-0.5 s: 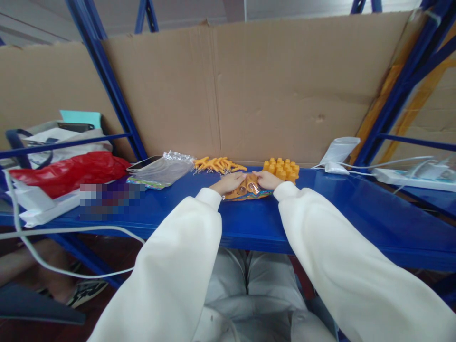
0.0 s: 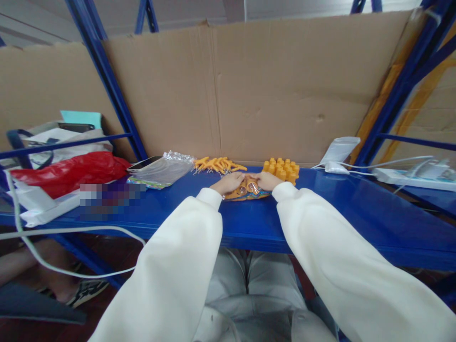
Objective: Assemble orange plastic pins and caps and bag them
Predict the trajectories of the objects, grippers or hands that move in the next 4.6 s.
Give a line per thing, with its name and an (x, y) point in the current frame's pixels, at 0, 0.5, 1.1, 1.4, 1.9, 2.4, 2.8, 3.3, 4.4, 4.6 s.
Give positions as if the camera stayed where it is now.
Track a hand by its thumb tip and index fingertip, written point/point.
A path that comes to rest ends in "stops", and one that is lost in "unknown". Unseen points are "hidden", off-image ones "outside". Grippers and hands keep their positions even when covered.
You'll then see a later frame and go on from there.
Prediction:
left hand: (242, 174)/(246, 177) (240, 174)/(241, 176) (238, 173)/(236, 178) (237, 173)/(236, 178) (235, 170)/(232, 176) (244, 175)/(247, 175) (245, 175)/(247, 177) (245, 175)/(247, 178) (239, 173)/(241, 177) (235, 173)/(234, 178)
right hand: (255, 183)/(245, 176) (258, 179)/(256, 180) (260, 182)/(258, 182) (258, 183)/(254, 184) (263, 177)/(259, 174) (253, 178)/(241, 176) (253, 179)/(244, 176) (252, 179)/(241, 175) (255, 180)/(246, 178) (257, 181)/(252, 181)

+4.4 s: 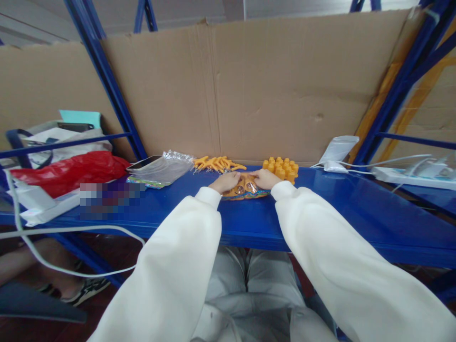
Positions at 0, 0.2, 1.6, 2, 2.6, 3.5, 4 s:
clear bag filled with orange parts: (246, 187) (246, 187) (243, 190) (241, 195) (238, 194) (238, 191) (265, 148)
left hand: (239, 173)/(240, 176) (235, 172)/(234, 177) (235, 180)/(238, 183) (236, 177)/(236, 184) (235, 171)/(235, 174) (231, 164)/(228, 164) (213, 160)/(214, 157)
right hand: (254, 179)/(245, 177) (256, 180)/(252, 180) (249, 172)/(255, 179) (241, 176)/(248, 178) (239, 179)/(243, 181) (240, 183)/(240, 176) (273, 147)/(273, 144)

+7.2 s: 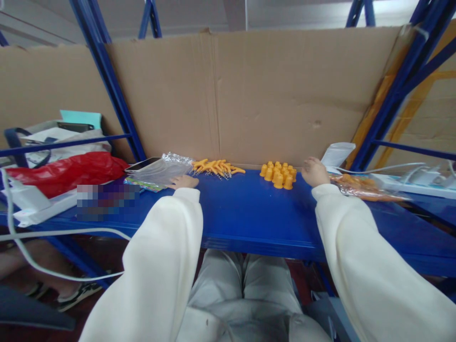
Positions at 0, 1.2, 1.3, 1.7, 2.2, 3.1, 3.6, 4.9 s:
left hand: (196, 182)/(185, 175) (191, 181)/(184, 179) (190, 181)/(184, 179) (190, 180)/(183, 179) (191, 176)/(186, 174) (193, 182)/(191, 179) (193, 181)/(190, 177) (182, 173)/(179, 165)

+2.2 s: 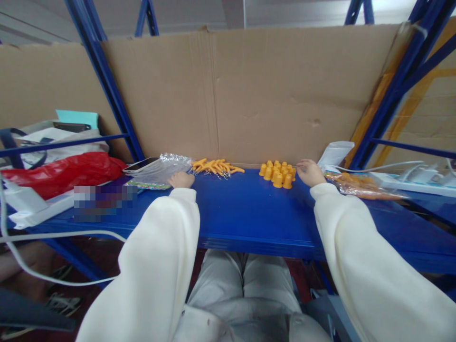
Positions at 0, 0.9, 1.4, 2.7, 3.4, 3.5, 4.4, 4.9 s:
empty clear plastic bag: (160, 171) (159, 174) (160, 174) (159, 177) (233, 176) (233, 176) (224, 173) (224, 173)
left hand: (190, 176)/(184, 174) (192, 182)/(189, 179) (192, 181)/(188, 177) (181, 172)/(177, 165) (231, 190)/(230, 191) (231, 189)/(229, 190) (215, 187)/(226, 182) (220, 185)/(227, 181)
right hand: (298, 167)/(292, 166) (297, 168)/(292, 167) (297, 168)/(292, 168) (296, 168)/(292, 168) (296, 169)/(292, 169) (296, 168)/(291, 169) (275, 182)/(278, 177) (271, 185)/(274, 180)

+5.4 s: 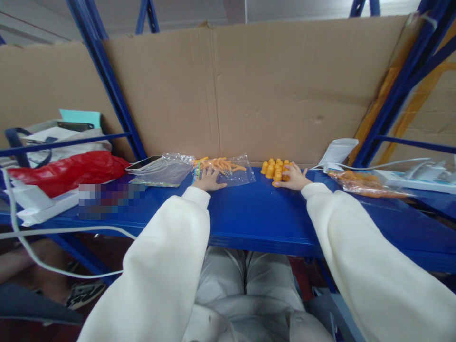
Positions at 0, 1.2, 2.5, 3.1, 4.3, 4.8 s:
empty clear plastic bag: (224, 171) (173, 158) (171, 172) stops
orange pin with metal spiral tip: hidden hidden hidden (221, 179) (231, 183) (232, 182)
left hand: (226, 185)/(219, 169) (195, 166)/(188, 162) (216, 179)/(222, 171) (225, 178)/(234, 175) (225, 183)/(229, 182) (229, 183)/(230, 183)

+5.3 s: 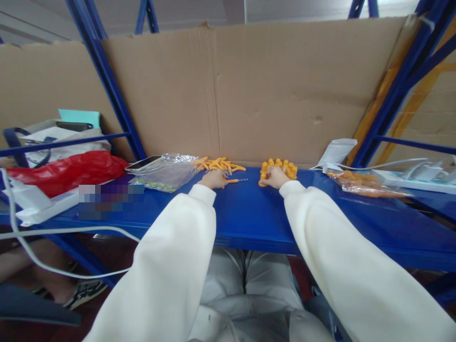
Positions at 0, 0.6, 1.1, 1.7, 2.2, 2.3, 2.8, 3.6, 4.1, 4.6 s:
orange pin with metal spiral tip: (232, 181) (236, 177) (241, 175) (241, 176) (240, 177) (240, 177) (241, 176) (241, 177) (239, 169) (240, 168)
orange plastic cap: (264, 181) (262, 176) (265, 175) (261, 176) (260, 176) (259, 176) (255, 174) (254, 172) stops
left hand: (227, 183)/(224, 185) (228, 180)/(231, 178) (233, 178)/(235, 173) (233, 179)/(235, 174) (232, 180)/(234, 176) (233, 180)/(235, 176) (236, 179)/(237, 174) (240, 183)/(239, 180) (234, 177)/(235, 168) (235, 176)/(236, 168)
right hand: (259, 179)/(263, 178) (258, 181)/(260, 179) (265, 179)/(262, 173) (264, 178)/(260, 172) (263, 177)/(259, 172) (262, 177)/(257, 171) (257, 177)/(253, 173) (257, 173)/(249, 169) (255, 170)/(253, 162) (253, 168)/(253, 165)

